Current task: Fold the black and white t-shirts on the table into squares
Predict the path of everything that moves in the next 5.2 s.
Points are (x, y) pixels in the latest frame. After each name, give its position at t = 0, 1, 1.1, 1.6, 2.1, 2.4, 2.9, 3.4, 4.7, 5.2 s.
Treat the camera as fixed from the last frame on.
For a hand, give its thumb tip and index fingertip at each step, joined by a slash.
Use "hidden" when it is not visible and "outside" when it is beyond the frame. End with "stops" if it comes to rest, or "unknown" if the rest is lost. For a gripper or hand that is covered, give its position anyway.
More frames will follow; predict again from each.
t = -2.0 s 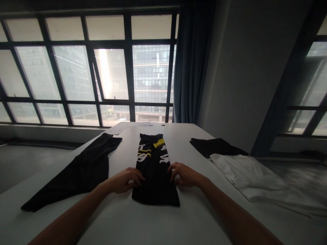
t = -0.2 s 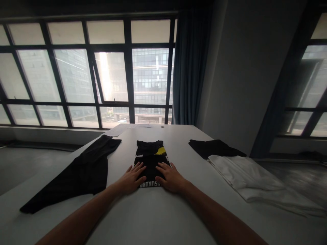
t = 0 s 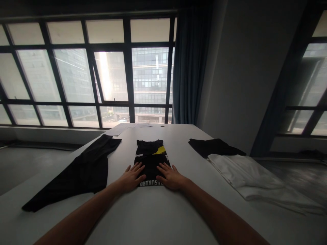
black t-shirt with white and yellow print: (152, 163) (153, 168) (155, 177) (154, 171) (153, 171) (155, 169) (154, 170) (155, 170) (183, 142) (239, 170)
left hand: (146, 176)/(146, 166) (138, 182)/(140, 183) (138, 181)/(140, 184) (143, 173)/(143, 160) (147, 167)/(150, 160) (154, 180)/(155, 168) (148, 175)/(146, 165) (142, 172)/(138, 164) (140, 175)/(142, 169) (141, 175)/(143, 169)
right hand: (156, 177)/(157, 166) (175, 177)/(170, 179) (177, 185)/(172, 185) (167, 167)/(168, 161) (160, 166)/(158, 160) (153, 174)/(153, 165) (159, 171)/(160, 162) (165, 165)/(169, 164) (185, 131)/(188, 122) (259, 165)/(270, 162)

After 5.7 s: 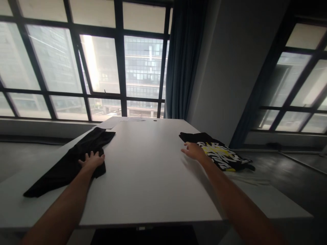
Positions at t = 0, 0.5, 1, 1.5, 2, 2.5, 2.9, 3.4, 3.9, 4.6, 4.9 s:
black Nike t-shirt: (76, 160) (149, 158) (147, 150) (147, 152) (150, 150) (150, 163) (149, 161) (152, 171) stops
left hand: (105, 155)/(101, 151) (158, 174)/(165, 169) (125, 158)/(125, 153) (119, 152)/(117, 153) (119, 141)/(117, 143) (125, 163)/(127, 157) (119, 159)/(118, 153) (115, 160)/(116, 159) (110, 140)/(110, 139) (117, 158)/(115, 158) (113, 149)/(113, 147)
right hand: (183, 150)/(185, 145) (172, 153)/(168, 149) (171, 155)/(171, 154) (184, 151)/(181, 148) (186, 145)/(183, 145) (178, 160)/(177, 156) (185, 155)/(181, 152) (186, 158)/(185, 155) (187, 150)/(186, 149) (182, 151)/(180, 151) (182, 146)/(181, 146)

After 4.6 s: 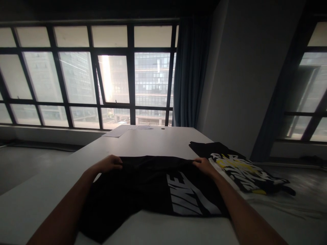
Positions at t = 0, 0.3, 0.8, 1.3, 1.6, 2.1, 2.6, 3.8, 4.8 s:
black Nike t-shirt: (156, 186) (158, 191) (153, 181) (154, 167) (153, 158) (153, 157) (154, 156) (151, 160) (150, 156)
left hand: (122, 168)/(120, 167) (118, 157)/(118, 156) (130, 159)/(126, 155) (132, 150)/(129, 147) (133, 145)/(132, 143) (129, 165)/(128, 163) (118, 161)/(122, 160) (116, 169)/(122, 166) (102, 170)/(109, 168)
right hand: (193, 163)/(191, 163) (193, 157)/(192, 157) (175, 163)/(180, 157) (176, 152)/(181, 147) (170, 151)/(172, 152) (188, 166)/(189, 164) (189, 164)/(189, 166) (188, 167)/(190, 171) (206, 174)/(191, 167)

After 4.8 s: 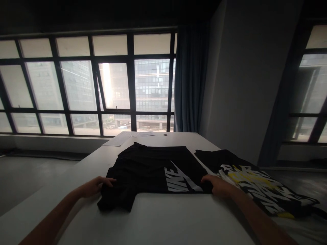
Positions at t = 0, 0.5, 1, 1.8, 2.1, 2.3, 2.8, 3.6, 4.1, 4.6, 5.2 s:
black Nike t-shirt: (155, 171) (157, 173) (159, 188) (159, 184) (158, 185) (159, 185) (163, 194) (170, 201) (171, 202) (170, 200) (169, 182)
left hand: (102, 189)/(111, 187) (107, 193)/(111, 191) (106, 189)/(107, 189) (102, 194)/(110, 179) (102, 195)/(108, 180) (119, 179)/(119, 174) (124, 198)/(126, 186) (139, 162)/(141, 162) (140, 158)/(142, 158) (146, 159)/(147, 158) (135, 152)/(137, 150)
right hand: (220, 193)/(202, 183) (208, 185)/(204, 185) (214, 180)/(216, 185) (212, 183)/(210, 171) (220, 191)/(209, 174) (206, 184)/(201, 173) (201, 194)/(205, 189) (211, 179)/(208, 177) (215, 180)/(213, 178) unknown

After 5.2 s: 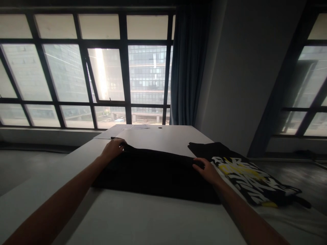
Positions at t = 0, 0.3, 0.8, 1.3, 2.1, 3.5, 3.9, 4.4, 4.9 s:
black Nike t-shirt: (159, 174) (156, 179) (156, 178) (152, 176) (150, 176) (154, 180) (152, 180) (154, 170) (156, 169)
left hand: (124, 144)/(127, 143) (116, 166)/(119, 164) (121, 177)/(119, 177) (116, 169)/(114, 161) (117, 165)/(115, 158) (157, 169)/(157, 161) (141, 182)/(144, 171) (152, 186)/(154, 180) (148, 201)/(149, 189)
right hand: (194, 163)/(193, 159) (197, 167)/(196, 168) (204, 177)/(199, 176) (182, 184)/(184, 171) (179, 180)/(180, 170) (178, 178)/(177, 174) (163, 191)/(161, 181) (167, 187)/(164, 179) (169, 188)/(165, 180)

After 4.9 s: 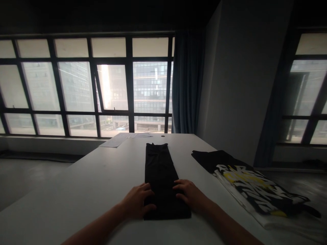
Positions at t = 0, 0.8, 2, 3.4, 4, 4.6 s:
black Nike t-shirt: (162, 177) (162, 178) (161, 180) (163, 182) (162, 183) (162, 186)
left hand: (156, 210)/(156, 198) (150, 206)/(152, 208) (144, 202)/(149, 202) (148, 227)/(156, 204) (142, 228)/(154, 199) (142, 197)/(148, 198)
right hand: (176, 196)/(172, 189) (176, 194)/(175, 196) (179, 199)/(173, 198) (180, 203)/(174, 188) (182, 200)/(175, 190) (184, 193)/(178, 194)

